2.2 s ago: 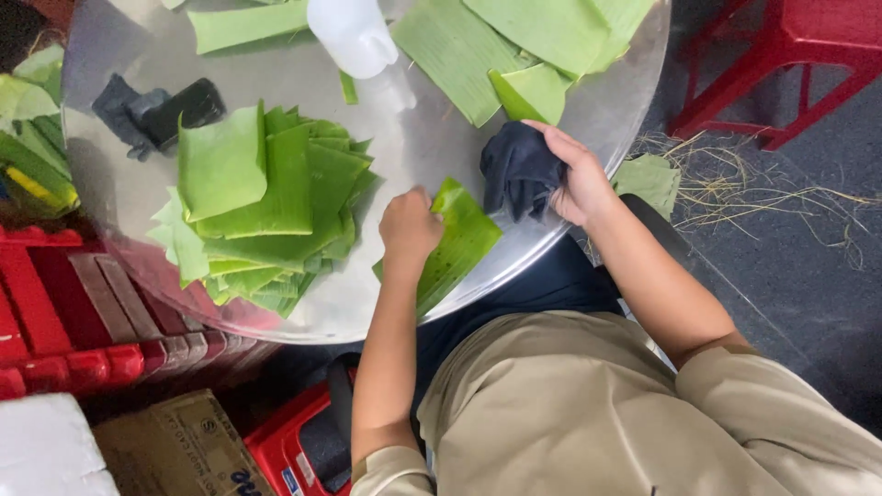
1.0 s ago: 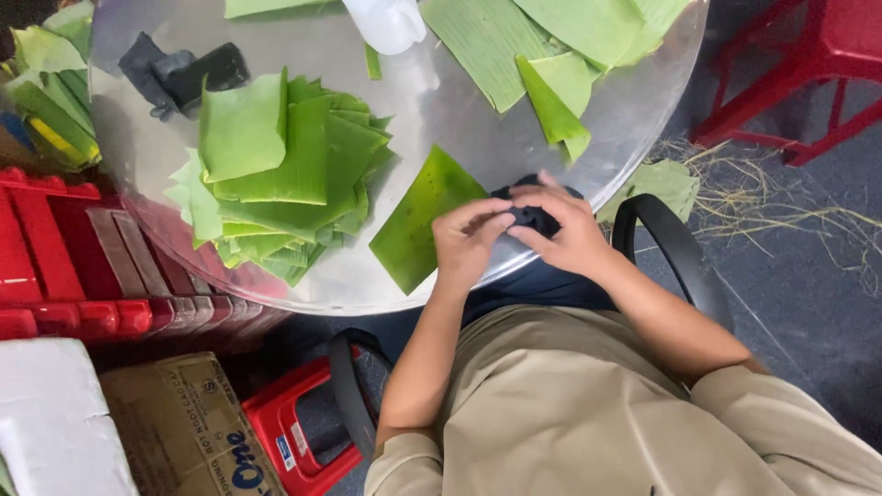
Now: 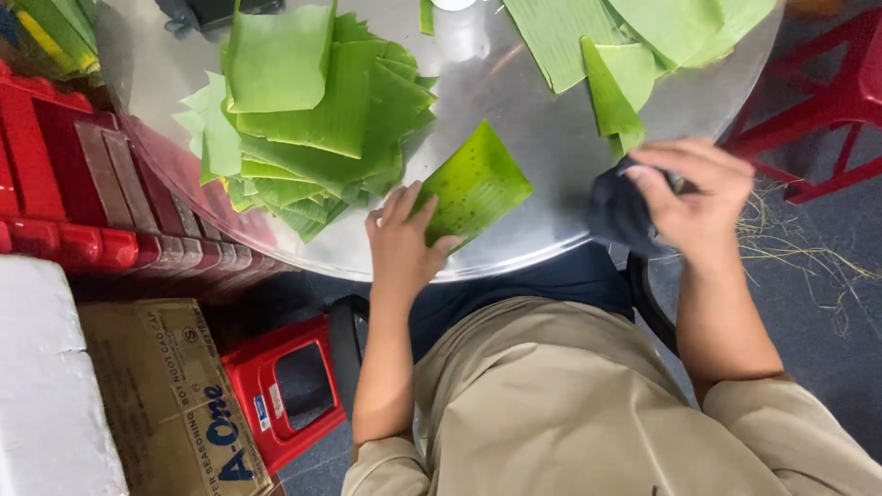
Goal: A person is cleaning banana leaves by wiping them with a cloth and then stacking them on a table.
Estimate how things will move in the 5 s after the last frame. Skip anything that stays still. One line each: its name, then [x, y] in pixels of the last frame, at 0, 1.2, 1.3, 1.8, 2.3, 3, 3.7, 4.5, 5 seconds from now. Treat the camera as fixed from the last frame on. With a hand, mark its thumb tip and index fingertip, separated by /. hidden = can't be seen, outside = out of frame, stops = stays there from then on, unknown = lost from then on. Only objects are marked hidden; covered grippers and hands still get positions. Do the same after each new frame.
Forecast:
dark blue cloth: [627, 209] [538, 184] [538, 183] [536, 184] [542, 181] [523, 209] [521, 187] [529, 159] [525, 172]
spotted banana leaf piece: [471, 190] [455, 181] [454, 180] [455, 180] [455, 180] [461, 180] [461, 173] [450, 188] [449, 180]
left hand: [460, 239]/[433, 198] [457, 250]/[424, 212] [456, 250]/[423, 212] [456, 250]/[423, 211] [456, 252]/[423, 209] [456, 257]/[417, 208] stops
right hand: [627, 161]/[632, 157] [457, 208]/[454, 202] [455, 211]/[455, 209] [456, 215]/[462, 216] [464, 195]/[468, 196] [447, 245]/[450, 244] [439, 215]/[450, 220] [447, 176]/[453, 176] [452, 199]/[439, 197]

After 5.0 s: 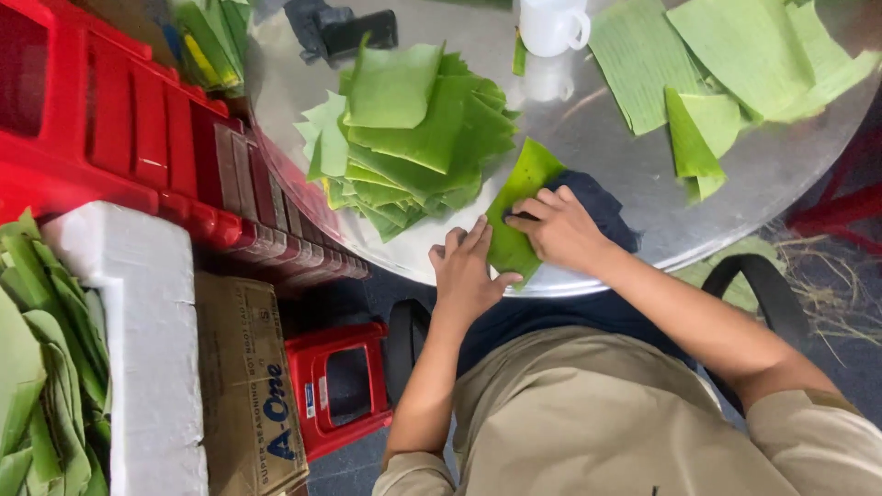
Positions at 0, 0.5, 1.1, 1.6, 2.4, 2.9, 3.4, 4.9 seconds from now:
dark blue cloth: [595, 207] [598, 245] [608, 243] [595, 247] [610, 221] [608, 220] [602, 196] [612, 176]
spotted banana leaf piece: [521, 207] [533, 203] [531, 205] [532, 198] [527, 203] [528, 204] [524, 209] [526, 227]
left hand: [521, 277]/[486, 228] [514, 281]/[487, 228] [519, 282]/[486, 229] [518, 282]/[487, 227] [518, 282]/[486, 227] [517, 281]/[486, 227] [514, 283]/[493, 222] [540, 211]/[519, 162]
right hand: [522, 225]/[509, 221] [518, 280]/[508, 270] [530, 264]/[516, 256] [519, 274]/[511, 268] [533, 241]/[522, 232] [535, 237]/[533, 234] [526, 212]/[523, 211] [543, 191]/[534, 185]

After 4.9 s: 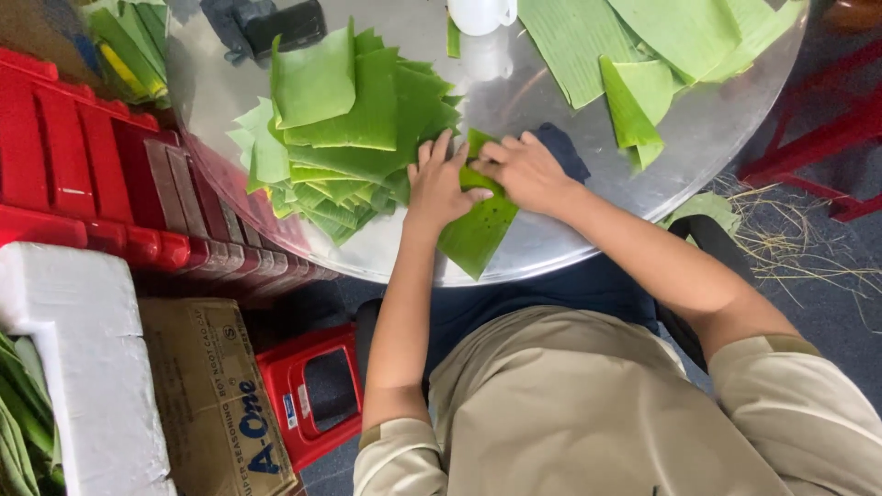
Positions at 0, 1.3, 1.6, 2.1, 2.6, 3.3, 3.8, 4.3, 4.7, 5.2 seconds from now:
dark blue cloth: [560, 152] [556, 141] [565, 143] [563, 148] [575, 144] [564, 160] [569, 154] [573, 164] stops
left hand: [492, 196]/[466, 147] [489, 195]/[463, 143] [487, 194]/[462, 143] [488, 194]/[463, 143] [489, 192]/[462, 141] [487, 189]/[461, 140] [486, 192]/[468, 144] [490, 192]/[474, 129] [490, 196]/[473, 134] [493, 198]/[466, 125]
right hand: [494, 175]/[485, 169] [488, 158]/[490, 162] [493, 157]/[495, 162] [490, 163]/[489, 164] [508, 158]/[496, 155] [500, 184]/[488, 182] [505, 174]/[487, 170] [501, 167]/[493, 167] [497, 173]/[488, 167] [498, 177]/[494, 177]

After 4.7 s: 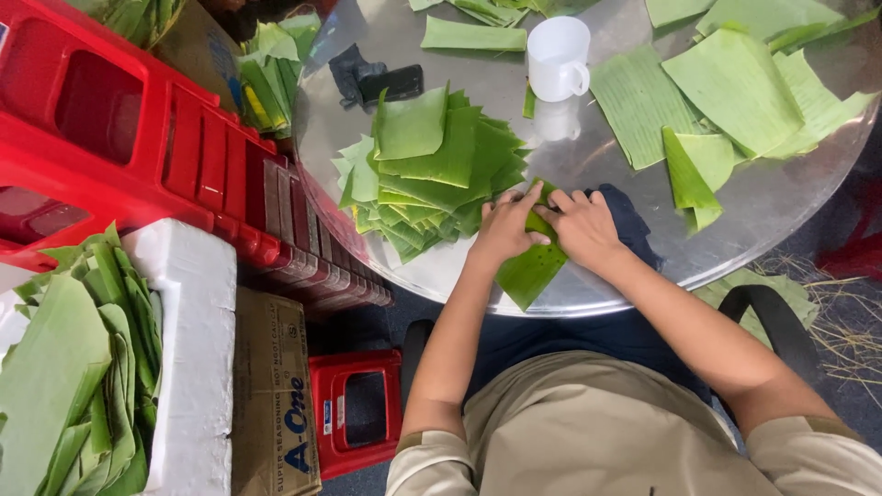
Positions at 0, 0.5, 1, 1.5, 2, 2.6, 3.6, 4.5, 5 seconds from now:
dark blue cloth: [626, 220] [625, 218] [630, 213] [633, 232] [644, 198] [623, 207] [633, 228] [650, 223] [641, 237]
left hand: [548, 241]/[539, 184] [550, 243]/[534, 176] [549, 245]/[531, 173] [544, 245]/[543, 190] [548, 245]/[532, 173] [550, 244]/[527, 169] [547, 253]/[550, 198] [545, 256]/[559, 208] [545, 259]/[550, 205]
right hand: [557, 222]/[548, 215] [557, 225]/[553, 225] [567, 221]/[555, 221] [555, 236]/[551, 235] [580, 205]/[565, 200] [557, 214]/[548, 210] [563, 242]/[558, 243] [577, 225]/[567, 222] [572, 244]/[552, 241]

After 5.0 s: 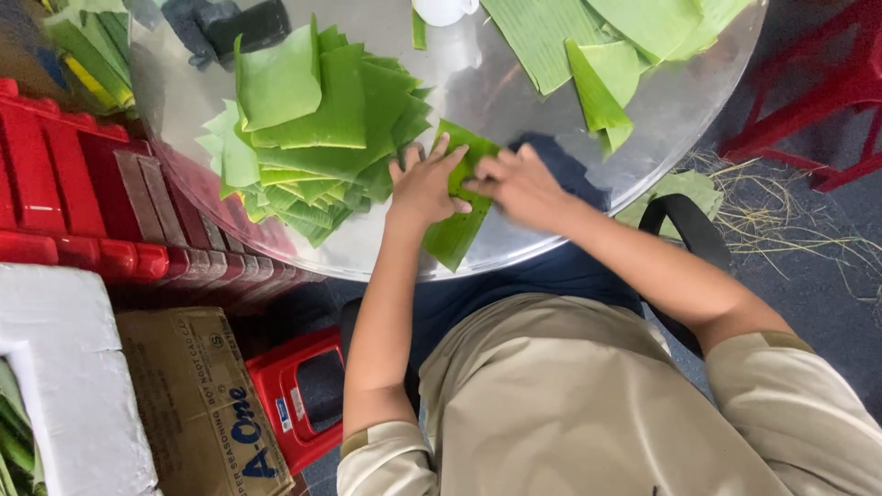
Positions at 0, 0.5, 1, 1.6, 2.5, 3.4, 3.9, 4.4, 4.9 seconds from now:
dark blue cloth: [562, 168] [546, 168] [544, 159] [549, 177] [550, 177] [558, 191] [557, 186] [541, 202] [555, 197]
left hand: [469, 211]/[464, 149] [459, 220]/[455, 156] [457, 222]/[453, 161] [455, 222]/[453, 159] [453, 228]/[453, 160] [455, 239]/[470, 183] [445, 255]/[469, 182] stops
right hand: [494, 189]/[473, 189] [472, 192]/[462, 193] [482, 185]/[459, 184] [480, 205]/[464, 204] [485, 206]/[467, 204] [479, 217]/[472, 214] [490, 207]/[473, 202] [471, 230]/[453, 228] [484, 231]/[473, 227]

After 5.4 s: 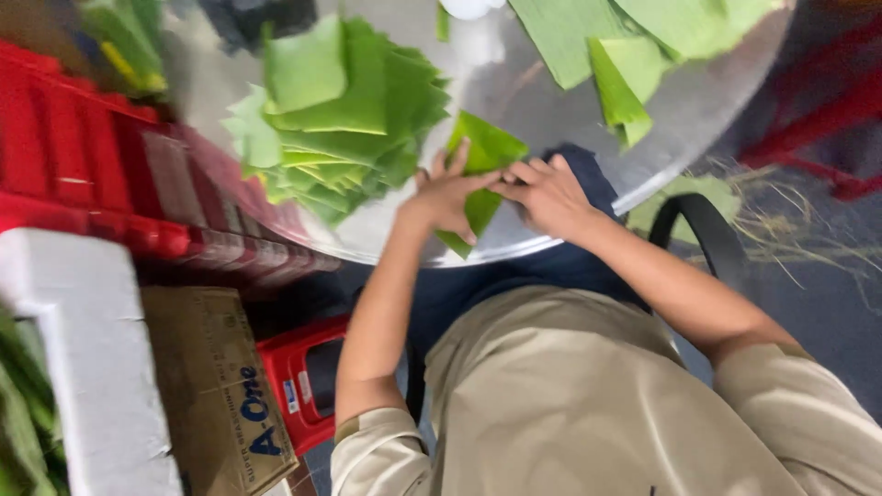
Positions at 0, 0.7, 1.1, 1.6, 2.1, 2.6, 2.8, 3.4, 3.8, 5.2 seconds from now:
dark blue cloth: [584, 175] [583, 173] [579, 173] [578, 175] [597, 140] [597, 150] [593, 164] [594, 160] [591, 166] [583, 184]
left hand: [469, 248]/[499, 171] [475, 242]/[497, 159] [475, 245]/[495, 158] [475, 244]/[492, 152] [475, 244]/[488, 144] [474, 242]/[488, 142] [475, 243]/[487, 141] [474, 243]/[496, 148] stops
right hand: [509, 193]/[493, 188] [508, 198]/[500, 195] [507, 202]/[491, 199] [508, 202]/[497, 203] [524, 154]/[505, 148] [524, 170]/[511, 168] [518, 185]/[503, 184] [520, 180]/[504, 176] [516, 189]/[499, 184] [513, 210]/[495, 206]

